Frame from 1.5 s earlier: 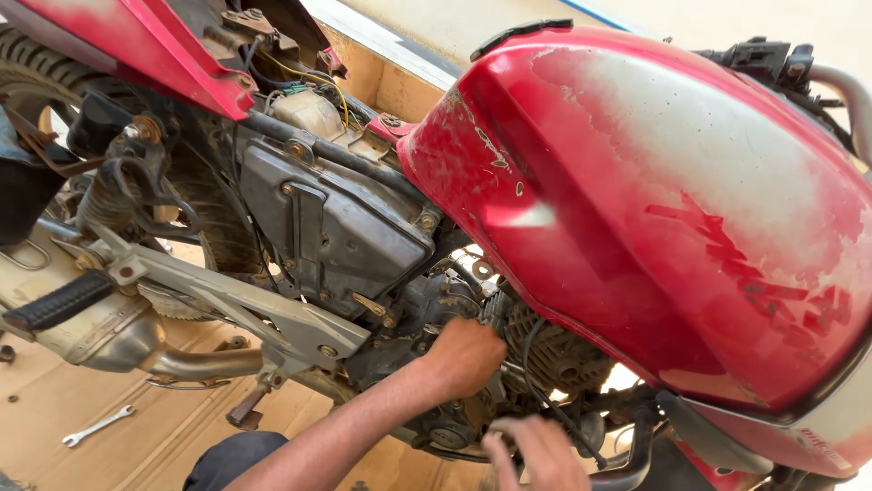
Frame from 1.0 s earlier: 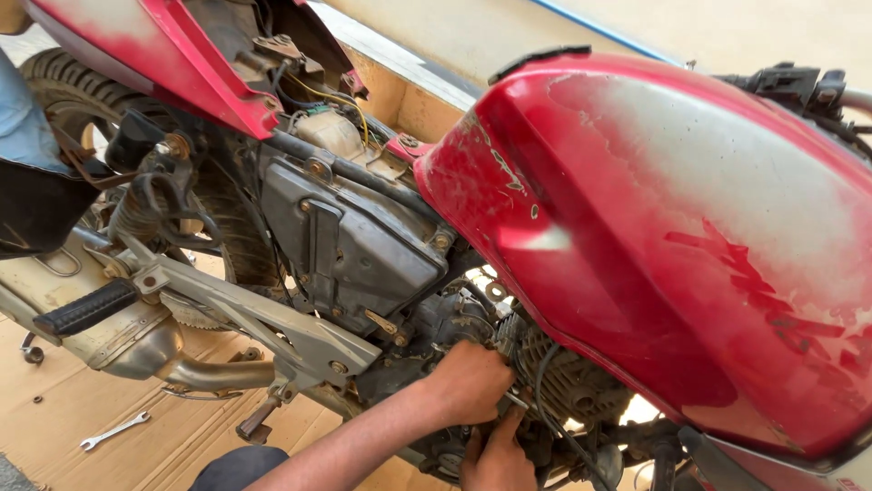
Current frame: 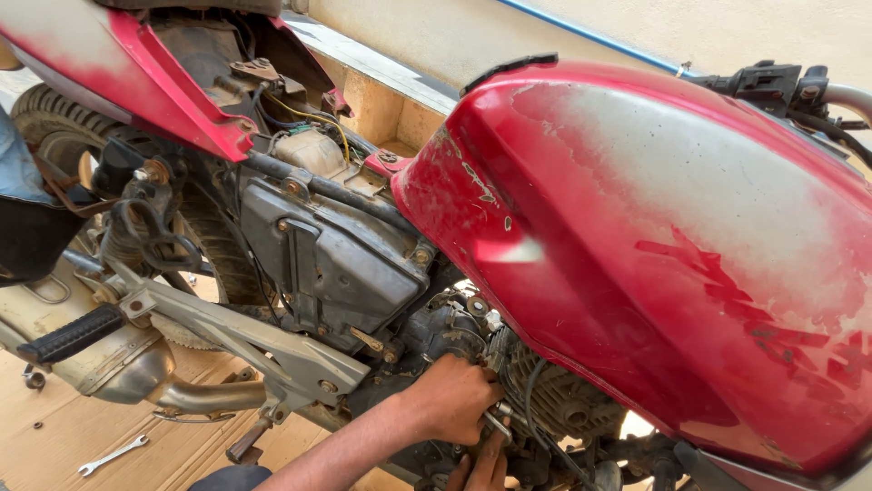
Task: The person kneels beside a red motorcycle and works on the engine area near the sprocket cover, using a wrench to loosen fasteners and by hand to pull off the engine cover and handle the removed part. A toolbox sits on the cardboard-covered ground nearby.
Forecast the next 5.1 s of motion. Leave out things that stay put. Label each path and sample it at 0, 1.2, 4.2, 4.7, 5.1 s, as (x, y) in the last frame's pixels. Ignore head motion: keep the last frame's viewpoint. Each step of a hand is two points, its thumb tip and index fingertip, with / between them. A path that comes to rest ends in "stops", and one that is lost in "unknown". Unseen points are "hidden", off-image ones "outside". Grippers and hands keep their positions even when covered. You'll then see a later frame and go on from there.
metal T-handle socket wrench: (488, 416) (458, 392) (476, 435) (476, 427) (477, 425)
left hand: (477, 423)/(482, 401) (467, 409)/(463, 402) (476, 436)/(465, 425) (471, 436)/(463, 428) (469, 443)/(463, 423)
right hand: (467, 455)/(504, 424) (483, 451)/(543, 426) (494, 464)/(475, 444) unknown

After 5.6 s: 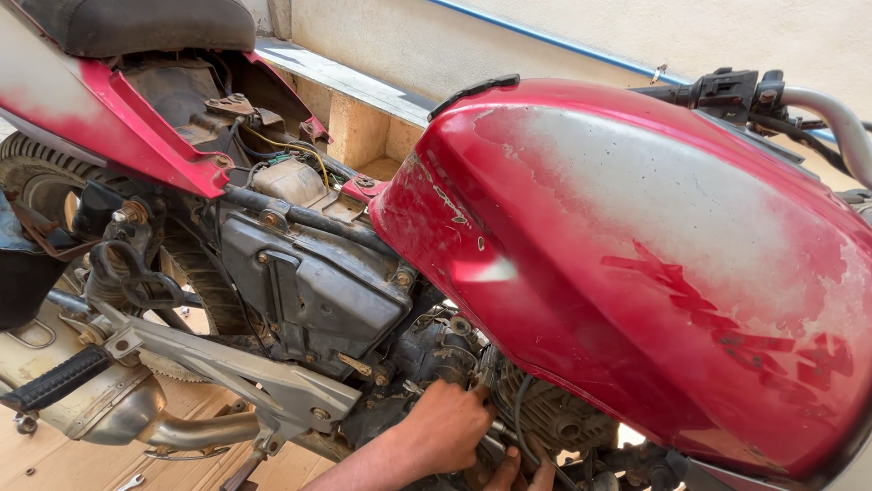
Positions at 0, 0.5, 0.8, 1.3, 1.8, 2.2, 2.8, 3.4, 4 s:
metal T-handle socket wrench: (471, 416) (465, 426) (442, 391) (422, 379) (433, 383) (441, 407) (454, 401) (450, 409) (459, 408)
left hand: (462, 446)/(468, 425) (464, 435)/(477, 421) (434, 394)/(430, 386) (441, 389)/(432, 379) (452, 396)/(450, 381) (460, 430)/(454, 421) (473, 429)/(468, 411) (467, 430)/(471, 411) (466, 426)/(477, 403)
right hand: (517, 446)/(534, 445) (513, 444)/(537, 433) (495, 437)/(514, 418) (487, 428)/(500, 405) (491, 423)/(501, 406) (486, 430)/(500, 402) (497, 440)/(525, 424) stops

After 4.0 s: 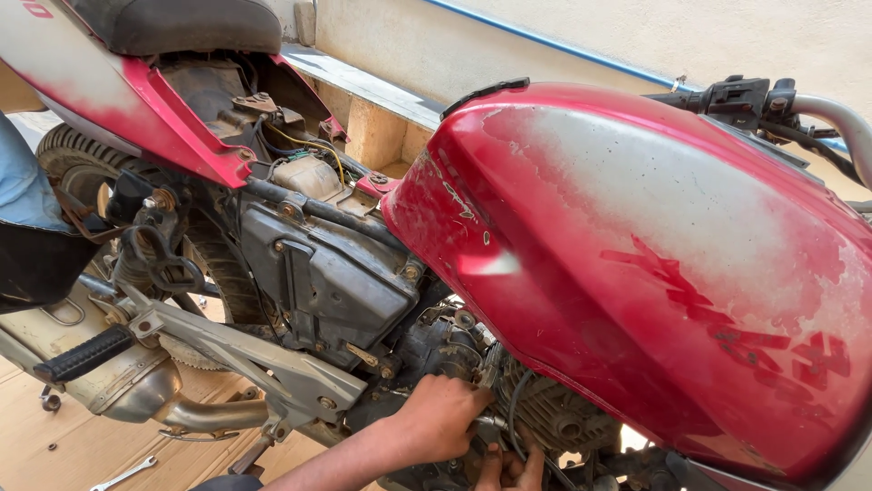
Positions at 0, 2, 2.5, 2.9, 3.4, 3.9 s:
left hand: (467, 431)/(479, 408) (459, 452)/(460, 433) (457, 455)/(459, 436) (460, 455)/(459, 433) (465, 442)/(476, 421) (463, 441)/(481, 413)

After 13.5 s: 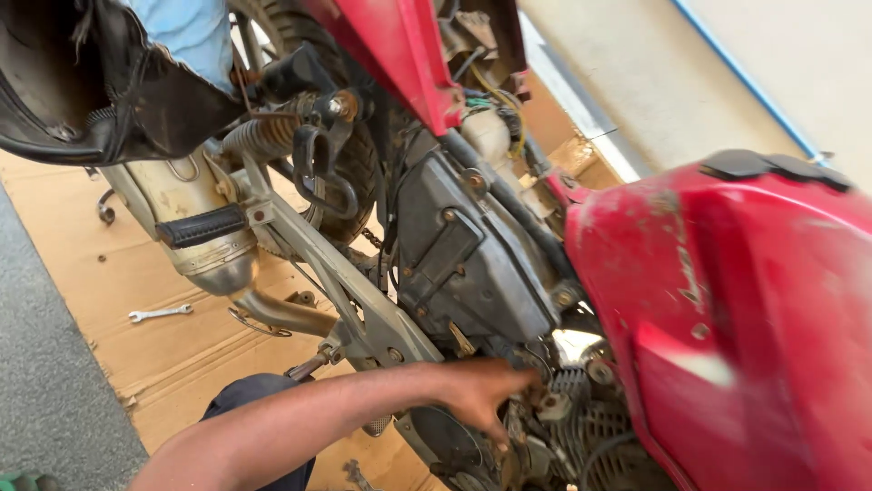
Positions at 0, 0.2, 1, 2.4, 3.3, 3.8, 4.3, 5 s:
metal T-handle socket wrench: hidden hidden hidden (507, 420) (510, 435) (512, 443) (552, 466) (579, 485)
left hand: (500, 449)/(534, 392) (498, 462)/(524, 412) (517, 447)/(515, 430) (532, 398)/(518, 394) (539, 408)/(518, 418) (536, 428)/(522, 382) (538, 430)/(522, 386) (552, 439)/(553, 390)

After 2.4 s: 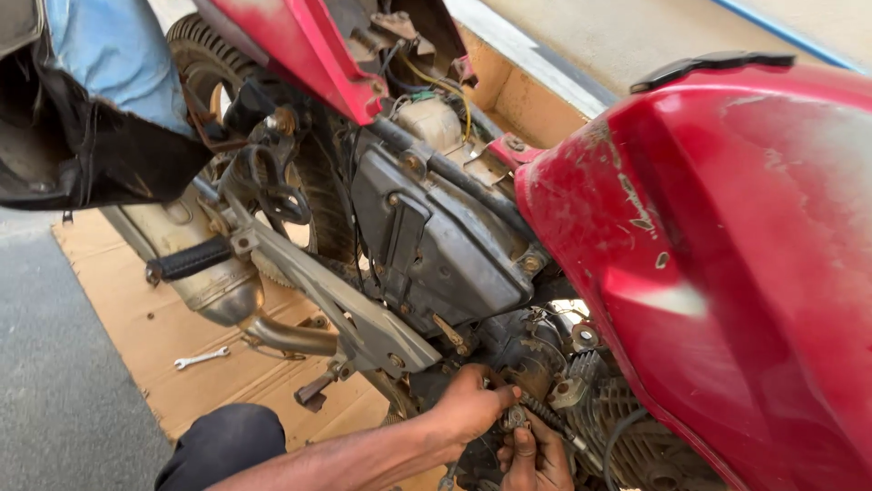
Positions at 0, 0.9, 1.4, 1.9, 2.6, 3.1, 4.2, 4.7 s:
metal T-handle socket wrench: (518, 426) (526, 442) (530, 451) (569, 469) (593, 485) (564, 480) (580, 472) (574, 464)
left hand: (517, 392)/(506, 391) (507, 399)/(494, 415) (513, 423)/(492, 374) (524, 426)/(498, 379) (537, 434)/(529, 377) (554, 451)/(557, 424) (555, 437)/(552, 423) (558, 427)/(559, 415)

